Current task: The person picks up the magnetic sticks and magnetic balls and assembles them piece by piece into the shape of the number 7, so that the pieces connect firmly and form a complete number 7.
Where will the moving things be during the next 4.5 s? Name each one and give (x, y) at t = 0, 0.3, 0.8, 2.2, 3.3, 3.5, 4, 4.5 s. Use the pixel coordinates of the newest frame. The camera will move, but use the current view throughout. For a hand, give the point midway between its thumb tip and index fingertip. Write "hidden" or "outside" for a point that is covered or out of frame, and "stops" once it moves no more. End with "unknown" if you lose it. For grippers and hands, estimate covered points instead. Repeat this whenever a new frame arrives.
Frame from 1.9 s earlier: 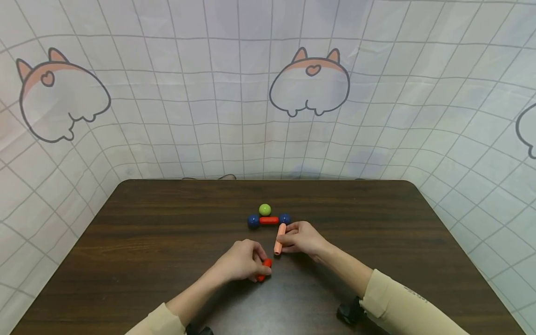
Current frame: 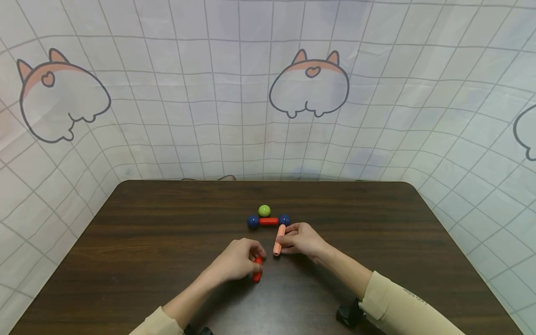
red magnetic stick: (258, 269) (258, 269) (258, 268) (272, 266) stops
left hand: (263, 260) (263, 260) (261, 264) (275, 259) (270, 245) (265, 235) (255, 214) (253, 207)

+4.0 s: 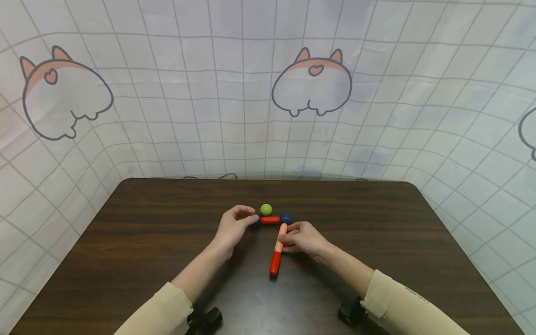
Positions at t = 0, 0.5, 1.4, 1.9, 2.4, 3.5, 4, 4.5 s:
green magnetic ball: (266, 209) (266, 209) (266, 209) (266, 209) (263, 208) (254, 203) (249, 206) (249, 216)
left hand: (257, 213) (255, 206) (265, 203) (268, 204) (265, 204) (256, 199) (253, 203) (253, 212)

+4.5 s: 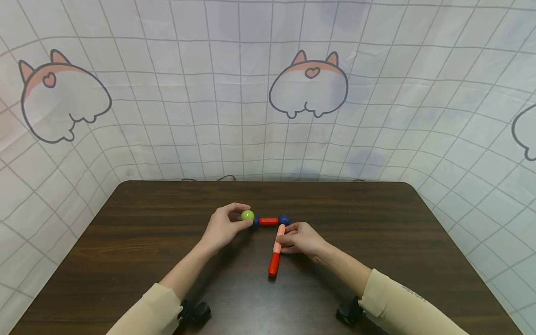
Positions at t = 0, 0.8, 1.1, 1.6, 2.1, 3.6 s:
green magnetic ball: (248, 217) (250, 244) (252, 253) (255, 270) (260, 284) (269, 282)
left hand: (251, 213) (255, 239) (256, 249) (257, 266) (262, 278) (269, 276)

